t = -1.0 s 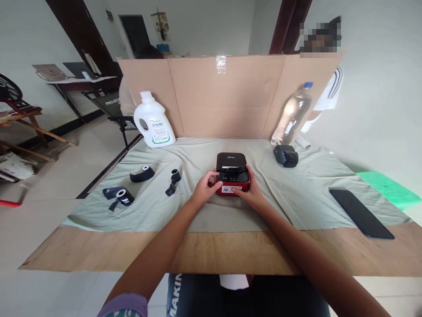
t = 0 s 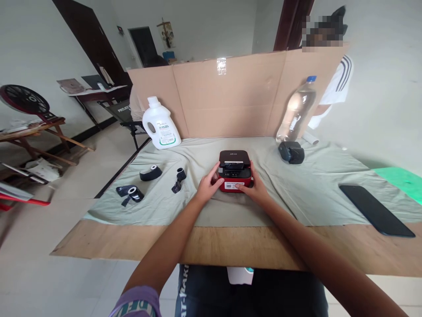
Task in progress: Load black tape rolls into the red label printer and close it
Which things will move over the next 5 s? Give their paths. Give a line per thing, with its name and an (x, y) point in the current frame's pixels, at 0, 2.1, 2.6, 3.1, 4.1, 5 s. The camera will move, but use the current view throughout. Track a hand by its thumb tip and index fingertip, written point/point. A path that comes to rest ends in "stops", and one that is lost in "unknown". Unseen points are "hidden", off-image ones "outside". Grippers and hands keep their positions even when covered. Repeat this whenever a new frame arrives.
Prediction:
red and black label printer: (235, 172) (233, 171) (232, 166) (230, 164) (234, 163) (238, 170)
black tape roll: (154, 172) (154, 172) (154, 172) (154, 172) (175, 150) (234, 163)
black tape roll: hidden (229, 160) (163, 168) (164, 177) stops
left hand: (222, 179)/(219, 163) (223, 179)/(224, 167) (222, 181)/(226, 167) (223, 181)/(228, 166) (224, 180)/(226, 176) (227, 182)/(228, 171)
right hand: (236, 185)/(250, 160) (235, 163)/(233, 162) (168, 170)/(162, 164) (167, 177)/(164, 174) (175, 150)/(180, 152) (233, 163)/(228, 158)

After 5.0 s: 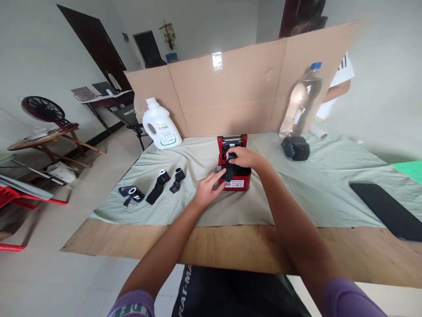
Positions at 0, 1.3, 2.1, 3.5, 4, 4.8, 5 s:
red and black label printer: (235, 169) (234, 170) (234, 169) (166, 149) stops
small dark blue label printer: (295, 148) (295, 148) (295, 148) (295, 148) (295, 148) (275, 153) (242, 161)
left hand: (224, 181)/(224, 170) (234, 182)/(236, 179) (220, 174)/(221, 163) (159, 157)/(160, 147) (162, 152)/(162, 143) (248, 230)/(258, 213) (247, 232)/(259, 217)
right hand: (230, 161)/(225, 157) (246, 153)/(246, 143) (247, 162)/(246, 151) (161, 154)/(165, 138) (224, 159)/(226, 148) (267, 154)/(284, 140) (237, 162)/(254, 143)

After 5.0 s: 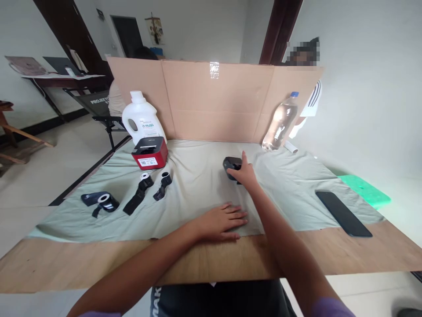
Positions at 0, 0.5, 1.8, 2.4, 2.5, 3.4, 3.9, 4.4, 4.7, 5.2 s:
small dark blue label printer: (233, 168) (222, 178) (224, 179) (224, 178) (225, 178) (225, 178) stops
black tape roll: hidden hidden hidden hidden hidden hidden (224, 171) (224, 171) (224, 169) (205, 156)
left hand: (240, 240)/(249, 223) (230, 223)/(221, 226) (214, 175)/(212, 177) (215, 175)/(212, 176) (215, 175)/(212, 176) (217, 169)/(218, 164) (216, 161)/(214, 170) (215, 160)/(216, 159) (225, 175)/(225, 171) (205, 161)/(204, 150)
right hand: (229, 169)/(244, 152) (214, 176)/(237, 160) (236, 179)/(231, 171) (235, 179)/(231, 171) (234, 179)/(231, 171) (235, 179)/(232, 171) (235, 180)/(231, 172) (234, 180)/(231, 172) (236, 179)/(230, 172) (249, 173)/(241, 172)

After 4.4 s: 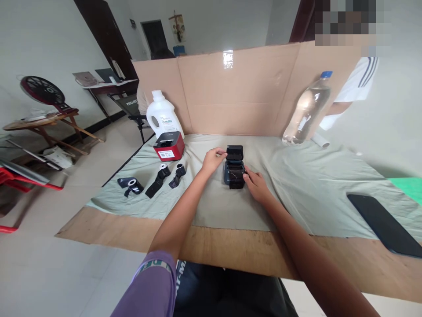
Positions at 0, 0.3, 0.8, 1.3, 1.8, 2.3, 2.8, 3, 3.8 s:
small black tape roll: (180, 171) (180, 171) (180, 171) (180, 171) (180, 171) (180, 168) (204, 166) (223, 162) (231, 164)
black tape roll: (235, 166) (236, 163) (214, 150) (167, 155) (168, 160) (168, 165) (169, 170) stops
left hand: (226, 154)/(227, 154) (236, 169)/(237, 166) (214, 155)/(214, 145) (173, 157)/(166, 154) (173, 171)/(169, 169) (180, 171)/(179, 166) (205, 162)/(199, 165) (223, 158)/(216, 159) (224, 169)/(231, 167)
right hand: (245, 175)/(243, 167) (246, 174)/(242, 167) (261, 168)/(253, 167) (258, 169)/(251, 167) (257, 169)/(249, 169) (257, 169)/(249, 169) (249, 168)/(244, 166) (237, 160)/(234, 155) (236, 165)/(233, 161)

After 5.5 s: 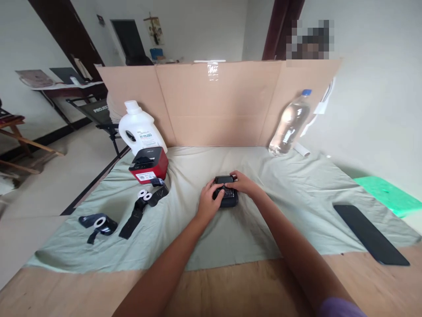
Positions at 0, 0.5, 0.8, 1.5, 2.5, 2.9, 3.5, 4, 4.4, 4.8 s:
red and black label printer: (149, 166) (149, 166) (149, 166) (149, 166) (174, 153) (185, 148) (226, 182) stops
small dark blue label printer: (226, 191) (227, 191) (237, 188) (283, 168) stops
left hand: (221, 190)/(223, 185) (231, 209)/(225, 185) (241, 204)/(236, 184) (290, 181)/(284, 166) unknown
right hand: (225, 184)/(228, 175) (238, 186)/(232, 188) (251, 187)/(244, 180) (302, 167)/(289, 167) unknown

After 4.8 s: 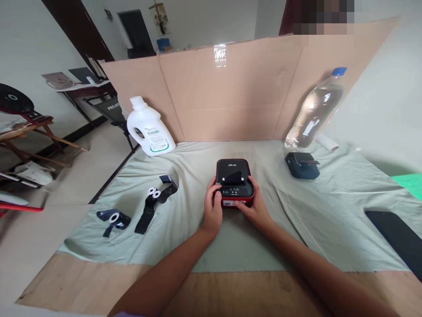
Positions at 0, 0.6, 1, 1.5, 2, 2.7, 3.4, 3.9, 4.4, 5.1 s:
red and black label printer: (234, 182) (235, 182) (235, 182) (234, 183) (234, 188) (233, 186) (231, 189) (231, 191) (230, 179) (230, 179)
black tape roll: hidden hidden hidden hidden hidden (231, 169) (229, 174) (227, 177) (138, 165) (136, 185)
left hand: (217, 191)/(222, 187) (217, 189)/(219, 184) (216, 180)/(215, 191) (215, 179)/(218, 188) (213, 186)/(220, 188) (212, 188)/(220, 186) (210, 190)/(220, 186) (209, 190)/(218, 185) (212, 187)/(218, 185) (212, 186)/(219, 182)
right hand: (236, 200)/(249, 176) (235, 201)/(248, 177) (236, 200)/(248, 177) (236, 200)/(247, 178) (236, 200)/(251, 174) (251, 187)/(246, 175) (235, 183)/(231, 183) (230, 180)/(232, 177) (137, 167)/(136, 159) (149, 187)/(143, 183)

